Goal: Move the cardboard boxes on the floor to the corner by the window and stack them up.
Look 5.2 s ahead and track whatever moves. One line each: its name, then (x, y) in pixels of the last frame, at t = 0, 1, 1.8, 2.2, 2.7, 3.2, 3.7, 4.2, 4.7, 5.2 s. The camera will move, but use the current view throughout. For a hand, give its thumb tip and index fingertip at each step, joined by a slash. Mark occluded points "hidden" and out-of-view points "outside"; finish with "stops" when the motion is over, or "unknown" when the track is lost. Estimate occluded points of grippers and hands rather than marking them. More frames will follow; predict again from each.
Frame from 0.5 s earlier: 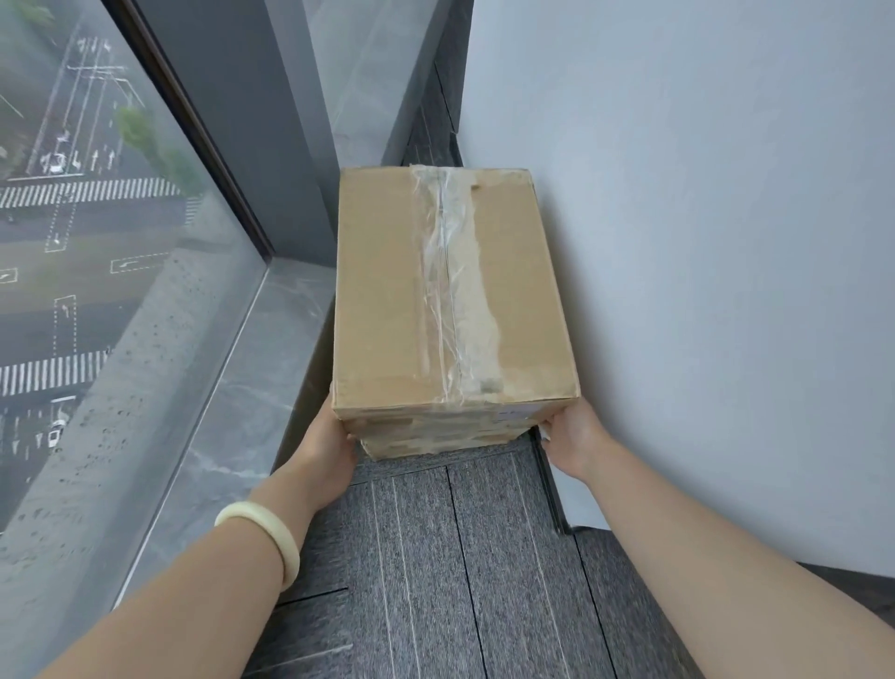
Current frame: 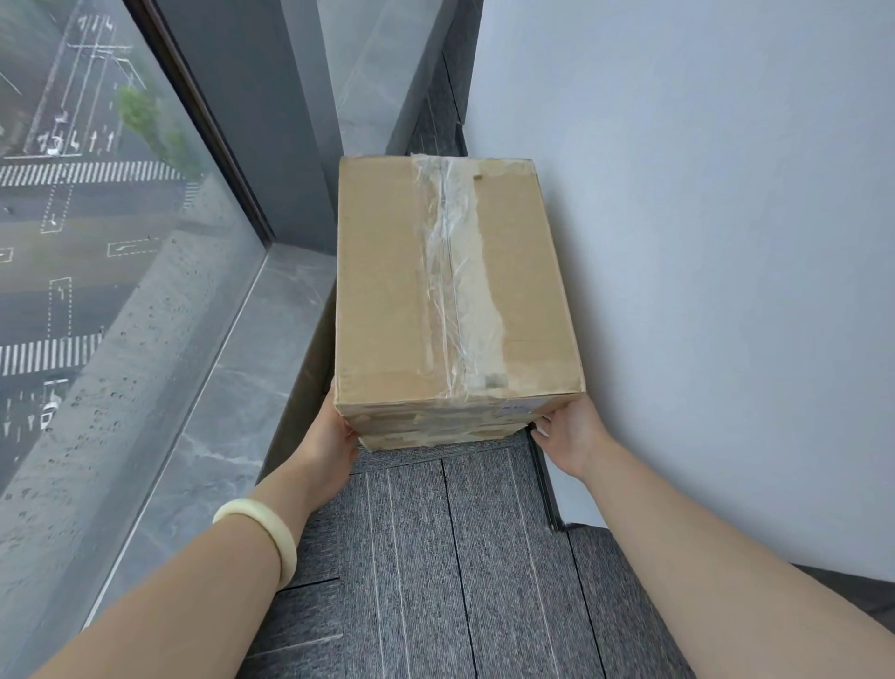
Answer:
left hand: (356, 382)/(379, 371) (285, 329)/(277, 339) unknown
right hand: (552, 386)/(527, 376) (642, 313)/(606, 337) unknown

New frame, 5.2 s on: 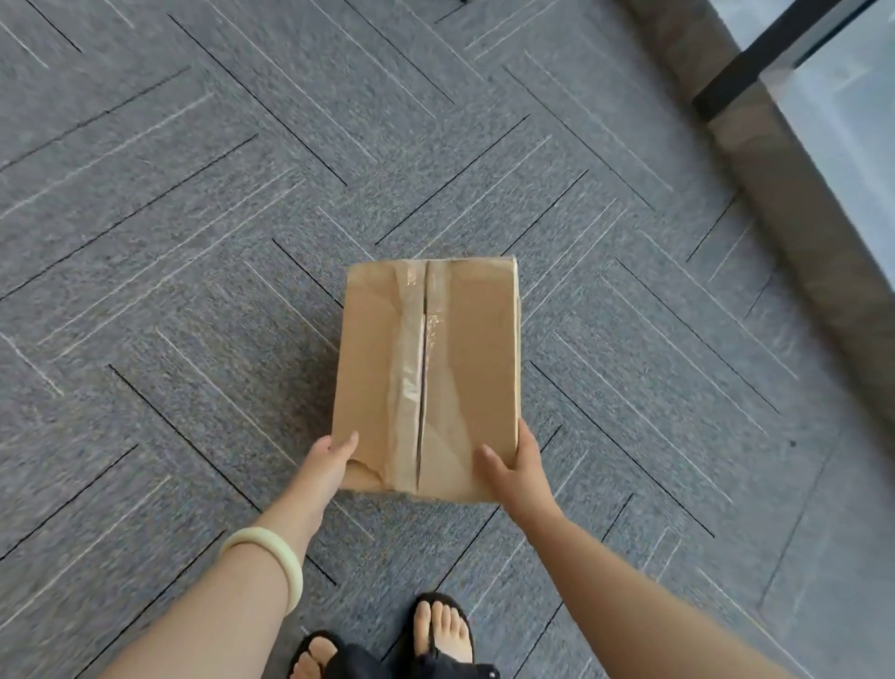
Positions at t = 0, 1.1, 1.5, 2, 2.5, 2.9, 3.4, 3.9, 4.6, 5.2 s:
PICO cardboard box with torn corner: (427, 378) hidden hidden hidden hidden hidden hidden outside outside outside

